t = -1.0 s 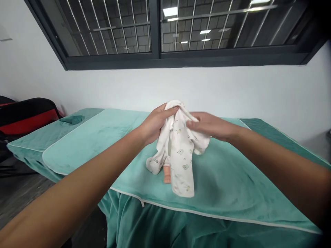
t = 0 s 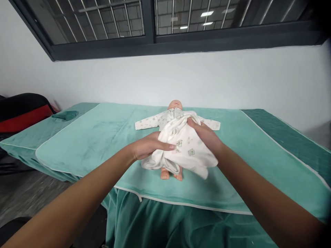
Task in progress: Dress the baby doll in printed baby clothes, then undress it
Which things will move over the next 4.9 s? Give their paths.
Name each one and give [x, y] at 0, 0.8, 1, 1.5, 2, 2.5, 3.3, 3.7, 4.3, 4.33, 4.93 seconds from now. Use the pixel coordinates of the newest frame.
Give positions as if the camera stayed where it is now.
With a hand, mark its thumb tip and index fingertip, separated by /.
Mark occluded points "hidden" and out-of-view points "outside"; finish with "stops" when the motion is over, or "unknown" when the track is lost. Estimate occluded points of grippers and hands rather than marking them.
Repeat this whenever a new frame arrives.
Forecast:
white printed baby pants: [181, 147] [174, 179] [175, 174] [174, 150] [175, 143] [171, 144] [171, 142] [172, 142] stops
left hand: [176, 149]/[182, 140] [182, 167]/[182, 166] [181, 163]/[185, 159] [176, 136]/[174, 134] [175, 127]/[176, 125] [170, 127]/[168, 128] [174, 133]/[173, 134] [172, 120]/[173, 123] stops
right hand: [188, 118]/[180, 119] [184, 170]/[184, 161] [189, 163]/[188, 154] [190, 136]/[188, 132] [190, 129]/[189, 127] [165, 129]/[167, 132] [172, 129]/[171, 127] [170, 133]/[165, 131] [173, 131]/[166, 129] stops

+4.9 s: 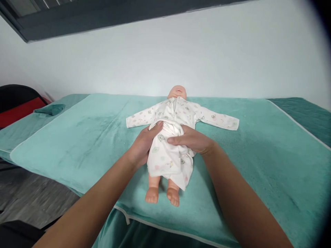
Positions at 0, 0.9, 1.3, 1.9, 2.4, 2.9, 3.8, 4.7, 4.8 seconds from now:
white printed baby pants: [170, 155] [167, 182] [168, 190] [167, 193] [166, 186] [165, 173] [165, 160] [163, 165] [163, 165]
white printed baby shirt: [176, 112] [176, 112] [176, 112] [176, 112] [176, 112] [176, 112] [174, 118] [172, 113] [171, 113]
left hand: [165, 121]/[174, 123] [150, 167]/[154, 157] [144, 189]/[147, 181] [138, 200]/[140, 198] [142, 184]/[148, 184] [143, 147]/[140, 160] [149, 128]/[149, 130] [155, 128]/[157, 127] [155, 126]/[156, 129]
right hand: [167, 140]/[157, 131] [164, 161]/[162, 159] [164, 164]/[166, 163] [164, 170]/[164, 169] [165, 164]/[164, 164] [161, 157]/[162, 156] [185, 111]/[190, 120] [177, 124]/[178, 130] [177, 124]/[178, 131]

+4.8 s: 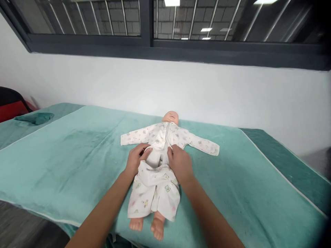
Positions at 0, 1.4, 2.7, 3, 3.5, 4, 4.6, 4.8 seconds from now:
white printed baby pants: [155, 189] [155, 189] [155, 188] [156, 188] [154, 188] [158, 175] stops
white printed baby shirt: [166, 138] [189, 149] [190, 144] stops
left hand: [150, 149]/[151, 151] [140, 152]/[142, 152] [140, 169]/[140, 169] [141, 167]/[143, 166] [141, 173]/[140, 173] [149, 139]/[146, 141] [149, 142]/[149, 142] [148, 148]/[149, 145]
right hand: [171, 148]/[171, 154] [204, 167]/[204, 165] [186, 170]/[185, 169] [177, 169]/[178, 166] [178, 171]/[181, 174] [179, 148]/[181, 151] [178, 148]/[179, 149] [178, 156]/[178, 152]

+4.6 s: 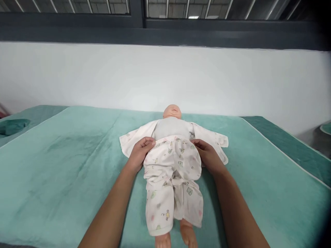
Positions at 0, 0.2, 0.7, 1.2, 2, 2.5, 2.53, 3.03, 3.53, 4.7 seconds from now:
left hand: [155, 142]/[155, 142] [155, 149]/[155, 146] [158, 158]/[159, 149] [158, 159]/[160, 151] [162, 151]/[155, 151] [164, 155]/[160, 148] [164, 156]/[160, 148] [163, 156]/[157, 149] [163, 153]/[159, 147] [157, 144]/[155, 142]
right hand: [190, 145]/[190, 146] [191, 155]/[190, 149] [193, 155]/[189, 146] [193, 156]/[188, 145] [191, 147]/[193, 144] [191, 148]/[190, 143] [190, 148]/[189, 143] [188, 154]/[183, 146] [188, 153]/[183, 150] unknown

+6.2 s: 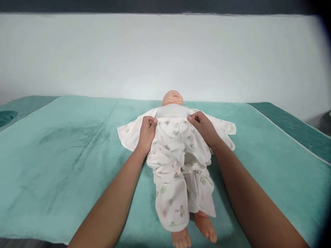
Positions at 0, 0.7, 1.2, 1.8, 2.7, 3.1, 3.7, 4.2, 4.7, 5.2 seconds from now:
white printed baby pants: [180, 167] [179, 164] [179, 164] [176, 161] [174, 157] [174, 157] [174, 156] [177, 156] stops
baby doll: [177, 146] [177, 146] [177, 146] [177, 146] [177, 146] [177, 146] [177, 146] [177, 137] [178, 134] [179, 134]
left hand: [156, 120]/[154, 121] [164, 118]/[161, 118] [164, 118]/[162, 118] [159, 108]/[156, 110] [159, 107]/[161, 110] [157, 114]/[158, 111] [156, 120]/[159, 111] [156, 126]/[157, 125] [162, 122]/[165, 123] [162, 123]/[165, 126]
right hand: [188, 117]/[192, 122] [187, 113]/[188, 119] [187, 115]/[187, 116] [185, 109]/[186, 111] [189, 108]/[184, 107] [189, 111]/[183, 105] [196, 117]/[190, 114] [192, 121]/[189, 125] [190, 124]/[187, 122] [191, 121]/[188, 119]

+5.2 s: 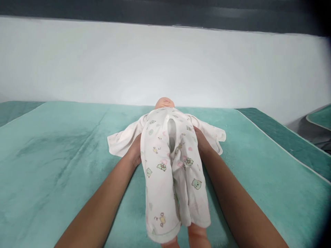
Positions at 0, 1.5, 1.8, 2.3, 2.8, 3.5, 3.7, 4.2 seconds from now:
white printed baby pants: [172, 165] [175, 169] [175, 169] [174, 167] [170, 162] [173, 170] [172, 174] [173, 155]
baby doll: [170, 145] [172, 145] [172, 144] [171, 144] [170, 147] [169, 155] stops
white printed baby shirt: [203, 130] [202, 130] [202, 130] [202, 131] [202, 138] stops
left hand: [154, 132]/[157, 134] [156, 132]/[157, 132] [155, 132]/[156, 132] [155, 132]/[157, 132] [148, 134]/[151, 132] [150, 237]/[155, 231] outside [176, 202]/[181, 177]

